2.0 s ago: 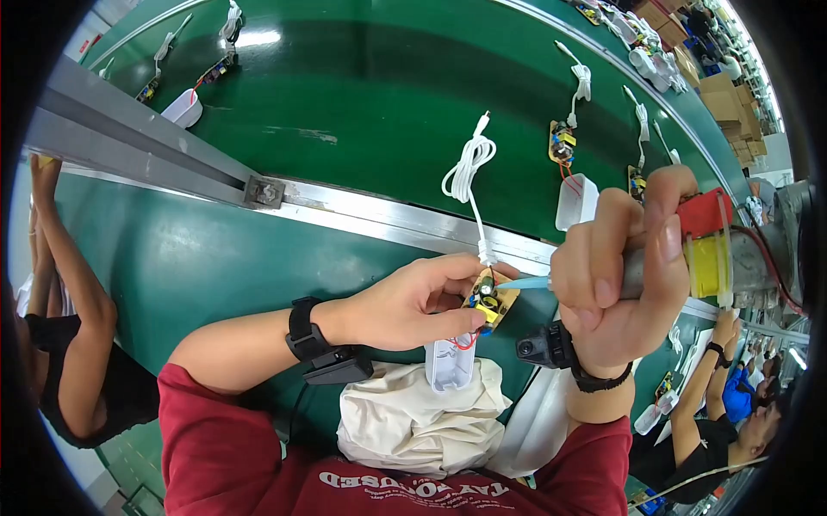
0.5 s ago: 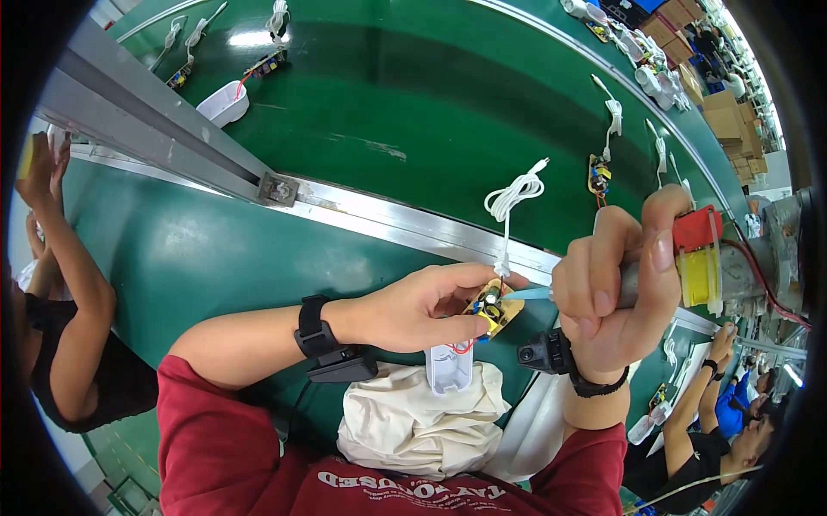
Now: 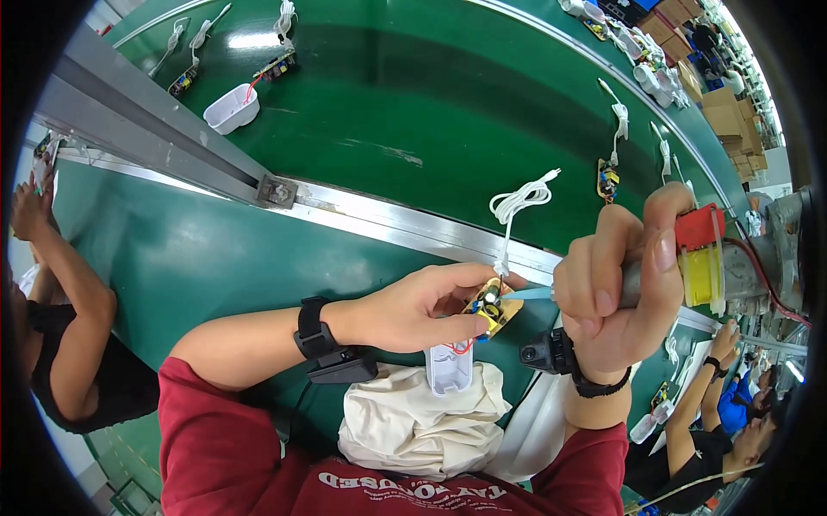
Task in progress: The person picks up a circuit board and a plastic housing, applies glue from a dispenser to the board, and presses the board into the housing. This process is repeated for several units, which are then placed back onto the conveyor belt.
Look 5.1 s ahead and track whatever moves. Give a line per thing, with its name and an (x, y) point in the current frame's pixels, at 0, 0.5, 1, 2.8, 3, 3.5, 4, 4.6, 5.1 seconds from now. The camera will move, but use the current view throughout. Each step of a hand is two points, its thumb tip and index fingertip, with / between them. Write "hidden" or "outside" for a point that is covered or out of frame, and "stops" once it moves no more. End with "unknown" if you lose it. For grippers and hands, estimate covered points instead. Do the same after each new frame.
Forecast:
glue dispenser with blue nozzle: (702, 273) (715, 263) (712, 276) (763, 300) (759, 296) (751, 269) (721, 272) (726, 267) (725, 263)
circuit board with white housing and cable: (492, 307) (498, 307) (498, 305) (623, 139) stops
circuit board with white housing and cable: (275, 67) (275, 67) (275, 67) (442, 72) (463, 124) (537, 308) (520, 306) (523, 303) (517, 305)
left hand: (483, 330)/(519, 285) (490, 327)/(526, 278) (491, 323)/(522, 285) (425, 78)/(414, 73) (440, 117)/(453, 125) (526, 326)/(534, 291) (512, 326)/(524, 289) stops
right hand: (669, 227)/(649, 233) (688, 219)/(660, 213) (693, 234)/(662, 219) (752, 262)/(727, 217) (753, 256)/(725, 213) (738, 218)/(710, 202) (697, 228)/(674, 227) (700, 220)/(681, 231) (703, 210)/(682, 224)

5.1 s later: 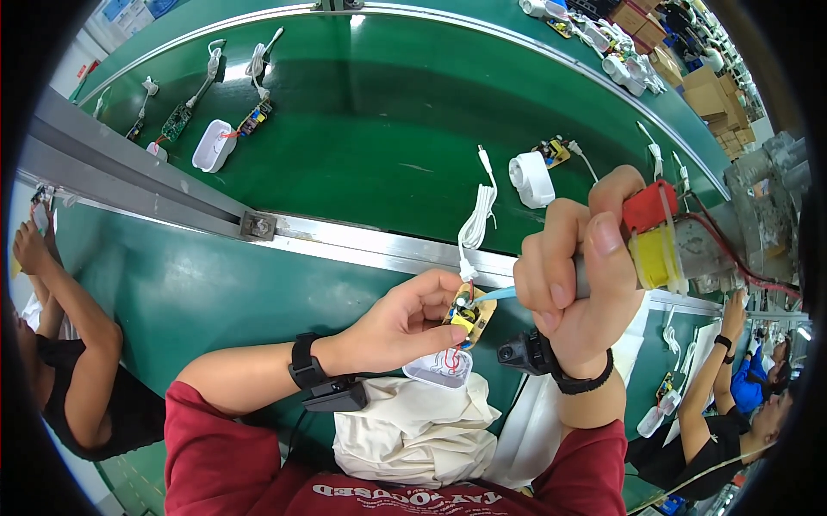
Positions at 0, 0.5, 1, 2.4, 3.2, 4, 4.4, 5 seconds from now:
glue dispenser with blue nozzle: (654, 257) (689, 245) (730, 286) (725, 276) (649, 270) (641, 264) (646, 257) (677, 256)
circuit board with white housing and cable: (469, 316) (486, 314) (509, 215) (527, 149) stops
circuit board with white housing and cable: (255, 117) (255, 117) (255, 117) (511, 336) (461, 320) (457, 315) (459, 319) (463, 319)
left hand: (462, 335)/(477, 298) (479, 337)/(494, 291) (509, 241)/(507, 180) (491, 326)/(502, 298) (458, 335)/(473, 294) (453, 335)/(469, 296) (449, 338)/(468, 295) (453, 337)/(476, 294)
right hand: (608, 203)/(599, 221) (657, 198)/(616, 155) (715, 249)/(670, 186) (699, 229)/(667, 189) (593, 227)/(584, 228) (590, 216)/(580, 231) (596, 207)/(584, 223) (637, 210)/(594, 162)

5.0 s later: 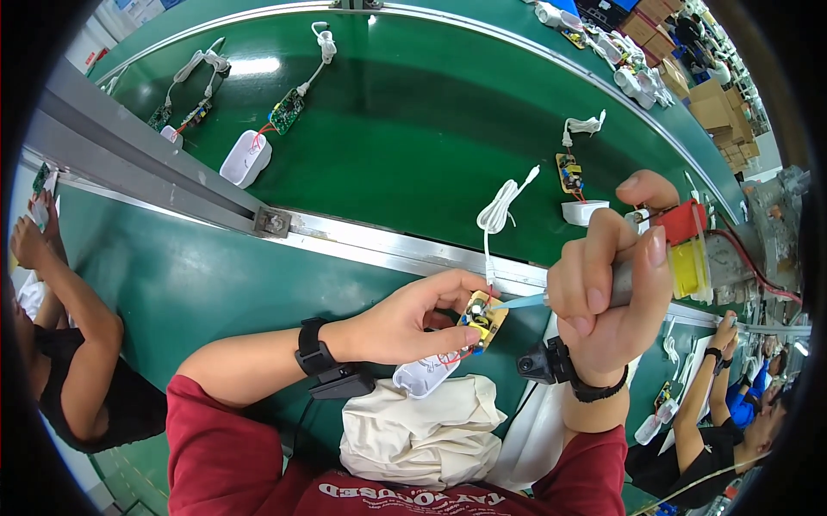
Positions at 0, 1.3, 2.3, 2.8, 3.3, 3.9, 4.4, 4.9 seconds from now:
glue dispenser with blue nozzle: (687, 266) (722, 290) (704, 266) (663, 269) (659, 271) (675, 271) (696, 265) (719, 279)
circuit board with white housing and cable: (482, 321) (541, 160) stops
circuit board with white housing and cable: (287, 111) (361, 98) (517, 322) (486, 315) (482, 313) (499, 321) (515, 322) (530, 304)
left hand: (473, 338)/(495, 298) (336, 123)/(320, 111) (498, 328)/(507, 297) (481, 327)/(493, 295) (479, 329)/(490, 296) (490, 330)/(501, 299) (500, 331)/(513, 301) (512, 309)/(529, 277)
right hand: (657, 226)/(620, 181) (705, 256)/(667, 224) (680, 225)/(643, 201) (630, 228)/(609, 233) (622, 225)/(606, 236) (639, 227)/(622, 237) (671, 226)/(637, 189) (704, 237)/(666, 197)

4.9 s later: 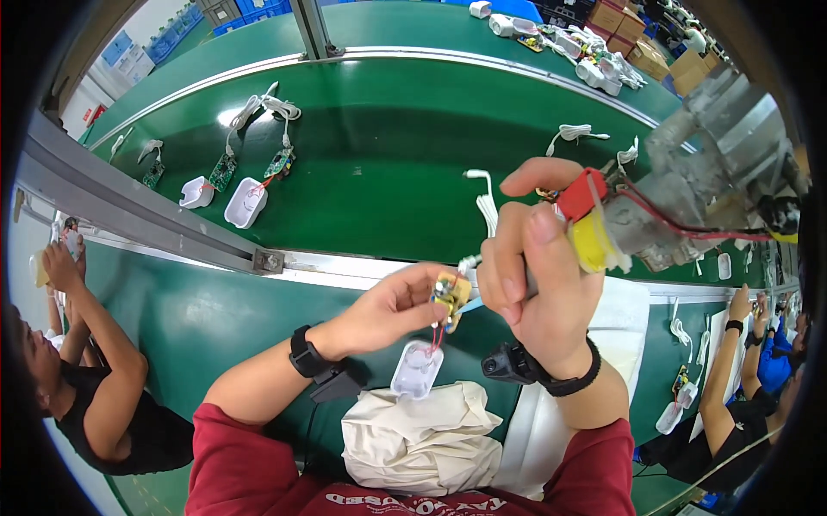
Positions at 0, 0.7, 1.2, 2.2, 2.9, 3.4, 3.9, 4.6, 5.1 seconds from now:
glue dispenser with blue nozzle: (594, 241) (603, 249) (604, 248) (545, 236) (551, 237) (559, 234) (607, 256) (602, 260) (604, 264)
circuit board with white housing and cable: (450, 299) (590, 176) stops
circuit board with white housing and cable: (279, 164) (306, 154) (338, 187) (414, 305) (422, 309) (436, 310) (434, 305) (507, 177) (507, 177)
circuit board with white housing and cable: (222, 172) (222, 172) (222, 172) (222, 172) (222, 172) (222, 172) (222, 172) (325, 150) (330, 178)
left hand: (447, 307)/(464, 278) (312, 171)/(290, 145) (317, 176)/(348, 173) (431, 326)/(450, 294) (434, 329)/(455, 294) (438, 327)/(459, 294) (432, 310)/(456, 277) (337, 162)/(319, 133) (346, 194)/(332, 175)
right hand: (544, 204)/(511, 180) (547, 217)/(524, 192) (549, 213)/(522, 191) (488, 203)/(485, 206) (495, 202)/(500, 219) (507, 201)/(497, 192) (558, 220)/(520, 176) (525, 231)/(510, 192) (530, 235)/(514, 194)

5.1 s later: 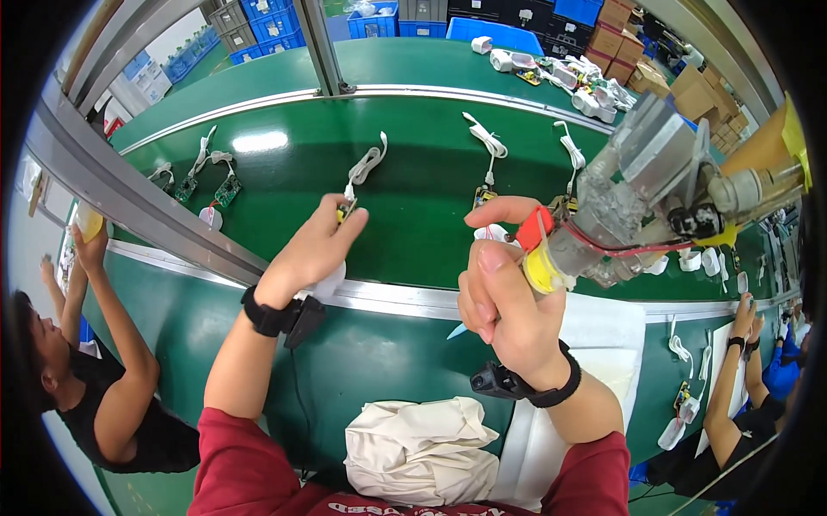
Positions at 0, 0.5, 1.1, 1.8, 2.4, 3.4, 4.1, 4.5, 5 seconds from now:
glue dispenser with blue nozzle: (544, 268) (541, 267) (537, 253) (504, 256) (493, 262) (490, 266) (499, 247) (498, 253) (498, 254)
circuit board with white housing and cable: (345, 210) (383, 292) (431, 333) (428, 329) (426, 326) (425, 332) (426, 326) stops
left hand: (356, 223)/(344, 207) (394, 294)/(392, 278) (436, 342)/(436, 322) (428, 343)/(433, 316) (422, 334)/(430, 308) (419, 331)/(430, 309) (420, 330)/(432, 305) (422, 330)/(434, 303) unknown
right hand: (481, 248)/(474, 220) (489, 245)/(473, 220) (492, 227)/(475, 205) (464, 235)/(459, 223) (450, 242)/(464, 245) (443, 247)/(463, 255) (461, 225)/(464, 223) (456, 232)/(469, 239) (457, 232)/(472, 244)

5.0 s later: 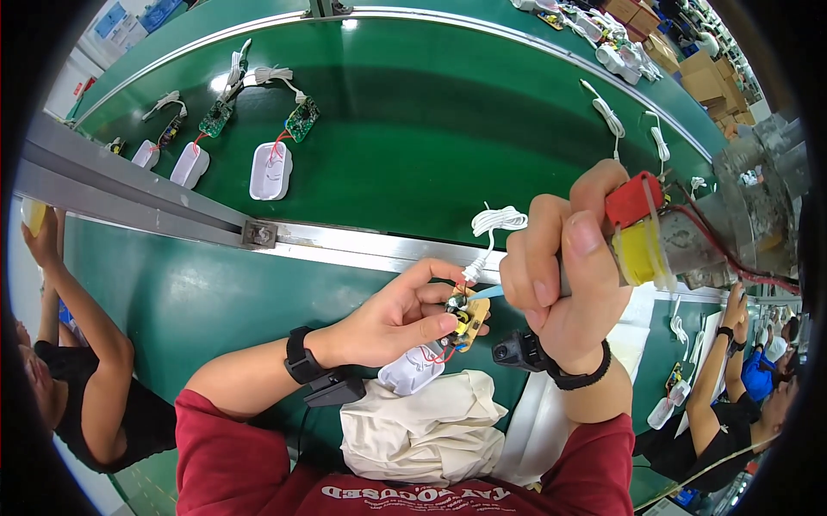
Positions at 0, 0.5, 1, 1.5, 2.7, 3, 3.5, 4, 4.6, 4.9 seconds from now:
glue dispenser with blue nozzle: (640, 252) (651, 245) (673, 259) (683, 271) (688, 280) (683, 260) (635, 258) (618, 267) (610, 266) hidden
circuit board with white housing and cable: (465, 315) (465, 316) (468, 297) (542, 149) stops
circuit board with white housing and cable: (301, 120) (301, 120) (301, 120) (301, 120) (418, 324) (486, 342) (451, 322) (426, 328) (410, 327) (415, 332)
right hand: (584, 203)/(580, 220) (601, 199)/(563, 155) (636, 205)/(586, 155) (642, 225)/(600, 177) (646, 241)/(603, 206) (639, 208)/(605, 189) (577, 210)/(568, 214) (544, 224)/(553, 227) (541, 222)/(550, 232) unknown

